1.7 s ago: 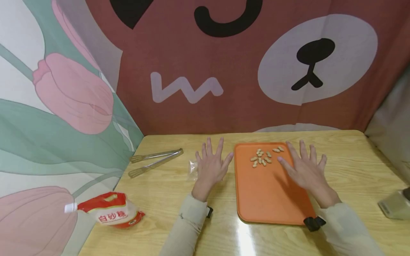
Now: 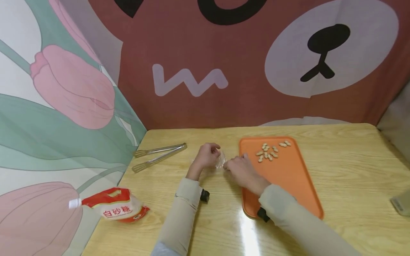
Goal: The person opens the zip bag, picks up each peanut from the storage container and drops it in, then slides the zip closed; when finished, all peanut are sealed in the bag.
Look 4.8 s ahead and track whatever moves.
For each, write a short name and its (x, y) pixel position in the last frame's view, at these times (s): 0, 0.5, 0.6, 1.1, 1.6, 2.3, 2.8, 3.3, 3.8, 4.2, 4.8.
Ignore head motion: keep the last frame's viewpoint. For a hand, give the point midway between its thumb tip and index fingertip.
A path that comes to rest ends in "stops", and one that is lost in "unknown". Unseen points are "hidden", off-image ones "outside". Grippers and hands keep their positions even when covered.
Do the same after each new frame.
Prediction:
clear zip bag: (220, 161) (223, 150) (223, 149) (227, 152) (233, 155) (232, 154) (236, 152) (246, 147) (234, 148) (235, 148) (231, 149)
left hand: (223, 150) (222, 138) (224, 138) (233, 144) (235, 148) (235, 150) (232, 151) (245, 150) (241, 151) stops
right hand: (228, 172) (236, 150) (238, 148) (237, 151) (236, 149) (238, 148) (249, 149) (247, 149) (248, 150) (264, 142) (274, 157)

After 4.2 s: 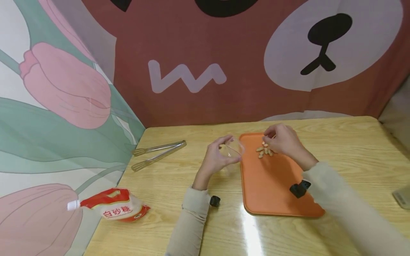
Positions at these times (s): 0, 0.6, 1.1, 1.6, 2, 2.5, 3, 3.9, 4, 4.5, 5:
peanut in shell: (270, 153) (270, 151) (269, 149) (239, 138) (233, 141) (231, 145) hidden hidden hidden hidden hidden
peanut in shell: (275, 151) (275, 151) (275, 151) (275, 151) (275, 151) (275, 151) (274, 150) (273, 150) (273, 150) (270, 144) (239, 139)
right hand: (264, 139) (274, 153) (271, 150) (241, 138) (236, 142) (234, 143) (248, 140) (274, 150) (275, 151) (270, 145) (242, 140)

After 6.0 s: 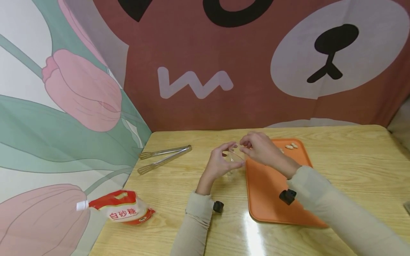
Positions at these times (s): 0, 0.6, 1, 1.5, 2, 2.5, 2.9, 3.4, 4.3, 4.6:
peanut in shell: (282, 150) (281, 150) (280, 150) (280, 150) (258, 140) (240, 144) (238, 145) hidden hidden hidden
right hand: (242, 147) (274, 142) (281, 151) (281, 150) (258, 140) (242, 145) (239, 146) (250, 142) (289, 147) (289, 148)

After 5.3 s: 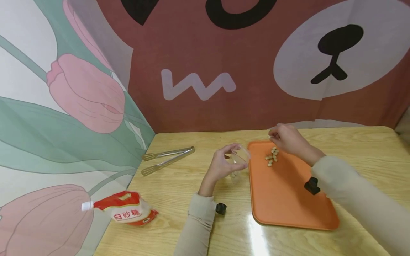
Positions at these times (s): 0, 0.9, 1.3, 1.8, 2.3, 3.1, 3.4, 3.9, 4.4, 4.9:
peanut in shell: (271, 137) (238, 149) (238, 151) hidden hidden hidden hidden hidden hidden hidden
peanut in shell: (270, 163) (270, 163) (270, 163) (270, 163) (270, 163) (268, 162) (266, 158) (249, 143) (240, 147) (243, 148)
right hand: (271, 138) (241, 150) (240, 151) (253, 149) (273, 163) (272, 165) (271, 160) (253, 146) (244, 149) (243, 151)

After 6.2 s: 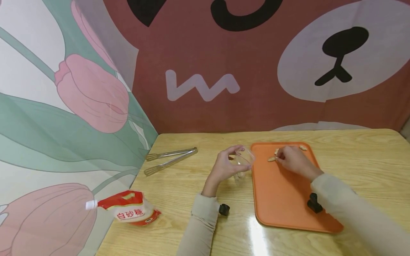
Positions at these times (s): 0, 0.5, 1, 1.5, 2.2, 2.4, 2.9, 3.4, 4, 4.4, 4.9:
peanut in shell: (277, 158) (278, 158) (272, 149) (247, 148) (243, 149) (242, 152) hidden hidden hidden hidden hidden
peanut in shell: (272, 159) (272, 159) (272, 159) (272, 159) (272, 159) (272, 159) (272, 159) (272, 159) (270, 159) (269, 153) (252, 142)
right hand: (278, 159) (279, 160) (272, 150) (250, 149) (245, 151) (244, 153) (253, 149) (270, 155) (270, 161) (270, 154) (253, 145)

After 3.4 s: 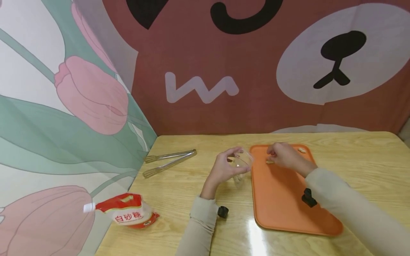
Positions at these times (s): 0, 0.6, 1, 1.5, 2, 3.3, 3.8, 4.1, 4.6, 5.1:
peanut in shell: (270, 161) (269, 161) (268, 155) (251, 144) (240, 151) hidden hidden hidden hidden hidden
right hand: (269, 157) (270, 163) (269, 156) (252, 147) (243, 153) (271, 146) (279, 156) (279, 156) (279, 156) (274, 150)

